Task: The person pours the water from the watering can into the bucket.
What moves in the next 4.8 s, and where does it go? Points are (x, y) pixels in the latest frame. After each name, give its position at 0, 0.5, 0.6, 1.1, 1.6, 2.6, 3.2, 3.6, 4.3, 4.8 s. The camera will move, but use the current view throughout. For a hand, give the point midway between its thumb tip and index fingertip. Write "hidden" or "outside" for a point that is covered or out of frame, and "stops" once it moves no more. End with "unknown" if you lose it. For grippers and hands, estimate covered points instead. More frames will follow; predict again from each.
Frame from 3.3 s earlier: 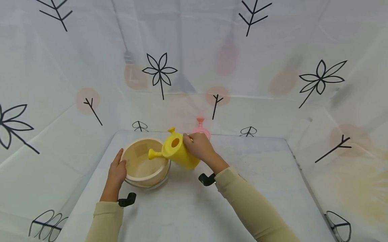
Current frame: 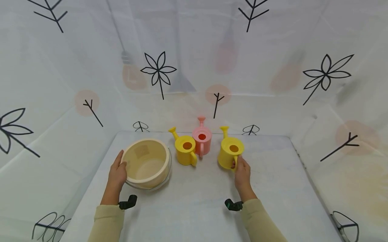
right hand: (242, 159) (239, 159) (239, 158) (239, 159) (241, 160) (234, 163) (216, 165) (209, 164) (202, 158) (198, 155)

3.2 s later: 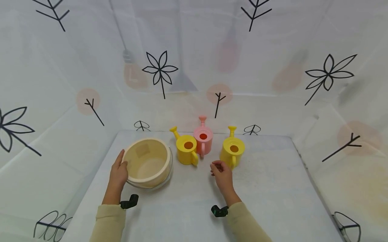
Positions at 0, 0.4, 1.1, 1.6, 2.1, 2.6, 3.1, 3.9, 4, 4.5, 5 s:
yellow watering can: (187, 149) (187, 149) (187, 149) (187, 149) (187, 150) (186, 151) (187, 156) (193, 163) (193, 163) (194, 158) (194, 155)
right hand: (218, 164) (210, 163) (203, 158) (199, 154) (196, 154) (194, 158) (197, 163) (207, 168) (208, 167) (213, 162) (215, 155)

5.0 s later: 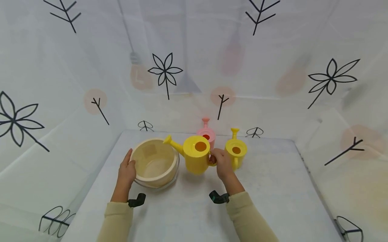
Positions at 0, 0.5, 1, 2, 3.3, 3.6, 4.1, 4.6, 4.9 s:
yellow watering can: (197, 155) (195, 152) (194, 152) (191, 153) stops
right hand: (217, 155) (214, 148) (211, 146) (204, 144) (200, 142) stops

